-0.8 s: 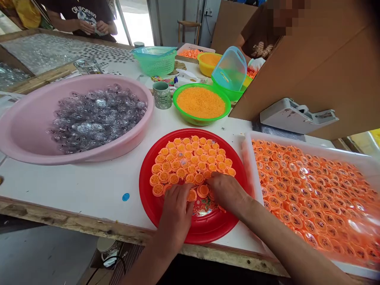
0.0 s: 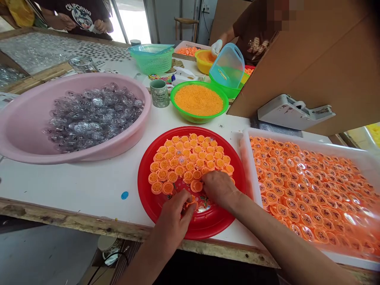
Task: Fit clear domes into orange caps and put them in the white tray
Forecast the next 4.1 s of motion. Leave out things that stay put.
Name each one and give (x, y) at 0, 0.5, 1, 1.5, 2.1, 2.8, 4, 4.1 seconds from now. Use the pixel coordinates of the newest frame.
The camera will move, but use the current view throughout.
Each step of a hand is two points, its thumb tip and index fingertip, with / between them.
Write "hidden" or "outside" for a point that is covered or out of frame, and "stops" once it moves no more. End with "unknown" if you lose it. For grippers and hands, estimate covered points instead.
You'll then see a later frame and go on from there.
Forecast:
orange cap: (191, 200) (189, 200) (193, 203) (180, 197) (180, 196) (189, 199) (182, 195) (183, 195)
left hand: (192, 204)/(194, 204) (187, 203)/(192, 193) (191, 206)/(198, 197) (181, 200)/(182, 190) (182, 199)/(184, 189) (189, 201)/(192, 191) (182, 190)/(186, 185) (185, 191)/(187, 187)
right hand: (206, 186)/(207, 185) (207, 185)/(207, 186) (208, 186)/(206, 191) (204, 191)/(203, 197) (202, 192)/(200, 196) (207, 198)/(190, 196) (203, 189)/(201, 191) (205, 189)/(202, 191)

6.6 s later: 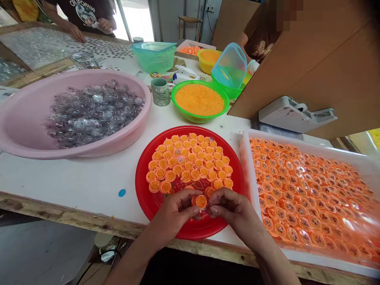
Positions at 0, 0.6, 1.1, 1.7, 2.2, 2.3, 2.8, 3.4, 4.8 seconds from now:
orange cap: (201, 202) (199, 202) (200, 201) (203, 206) (205, 220) (204, 218) (203, 212) (206, 206) (213, 203)
clear dome: (210, 210) (210, 205) (212, 201) (212, 209) (209, 217) (207, 215) (206, 213) hidden hidden
left hand: (205, 207)/(207, 200) (204, 207)/(206, 198) (204, 204)/(206, 194) (205, 207)/(209, 201) (209, 209)/(208, 215) (208, 205)/(206, 216) (207, 220)/(211, 209) (207, 210)/(208, 196) unknown
right hand: (209, 208)/(210, 205) (214, 203)/(216, 200) (216, 200)/(214, 197) (212, 206)/(210, 204) (209, 210)/(206, 217) (208, 208)/(205, 214) (209, 221)/(203, 205) (213, 213)/(208, 206) (212, 213)/(215, 210)

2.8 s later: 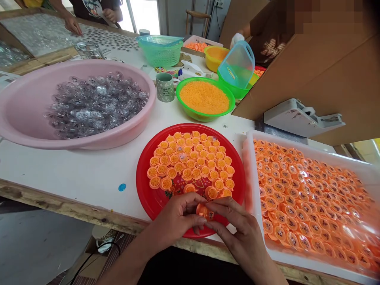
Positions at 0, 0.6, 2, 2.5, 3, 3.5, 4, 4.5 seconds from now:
orange cap: (204, 211) (207, 206) (214, 203) hidden hidden hidden hidden hidden
orange cap: (189, 188) (189, 188) (189, 188) (189, 188) (189, 191) (187, 196) (191, 195) (203, 202)
clear dome: hidden hidden hidden hidden hidden (198, 165) (214, 176) (216, 208)
left hand: (208, 220)/(212, 209) (208, 210)/(210, 195) unknown
right hand: (210, 221)/(205, 205) (214, 213)/(209, 206) (213, 213)/(216, 210) unknown

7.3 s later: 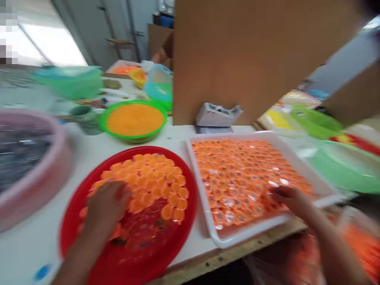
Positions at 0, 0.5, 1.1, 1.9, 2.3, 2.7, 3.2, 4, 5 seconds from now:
orange cap: hidden hidden (130, 209) (128, 244) (97, 248) (108, 243) (118, 242) (132, 250) (135, 246)
clear dome: hidden hidden hidden hidden hidden hidden (147, 229) (147, 237) (152, 243)

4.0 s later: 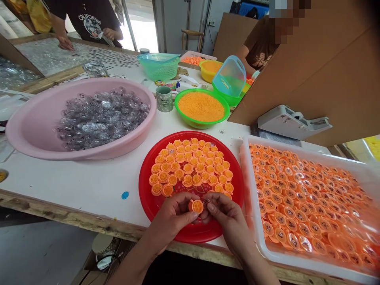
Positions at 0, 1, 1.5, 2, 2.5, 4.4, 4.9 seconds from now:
orange cap: (197, 207) (199, 205) (205, 212) (206, 212) (210, 209) (334, 243) hidden
clear dome: (206, 204) (210, 211) (208, 213) hidden hidden hidden hidden
left hand: (203, 211)/(203, 202) (204, 210)/(201, 199) (206, 215)/(215, 202) (210, 220)/(216, 206) (206, 214)/(210, 200) unknown
right hand: (208, 203)/(205, 200) (212, 210)/(213, 210) (209, 214)/(213, 212) (211, 214)/(213, 218) (214, 214)/(212, 204) (341, 243)/(332, 242) unknown

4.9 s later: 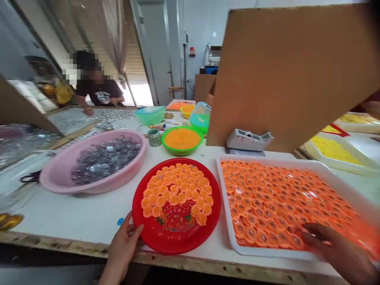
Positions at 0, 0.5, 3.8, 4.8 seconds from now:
round red tray: (176, 205) (182, 199) (171, 187) (171, 187)
handful of clear domes: hidden hidden (105, 162) (202, 234)
left hand: (141, 222)/(133, 211) (148, 211)/(140, 201) (124, 154)/(124, 155) (196, 248)/(205, 218)

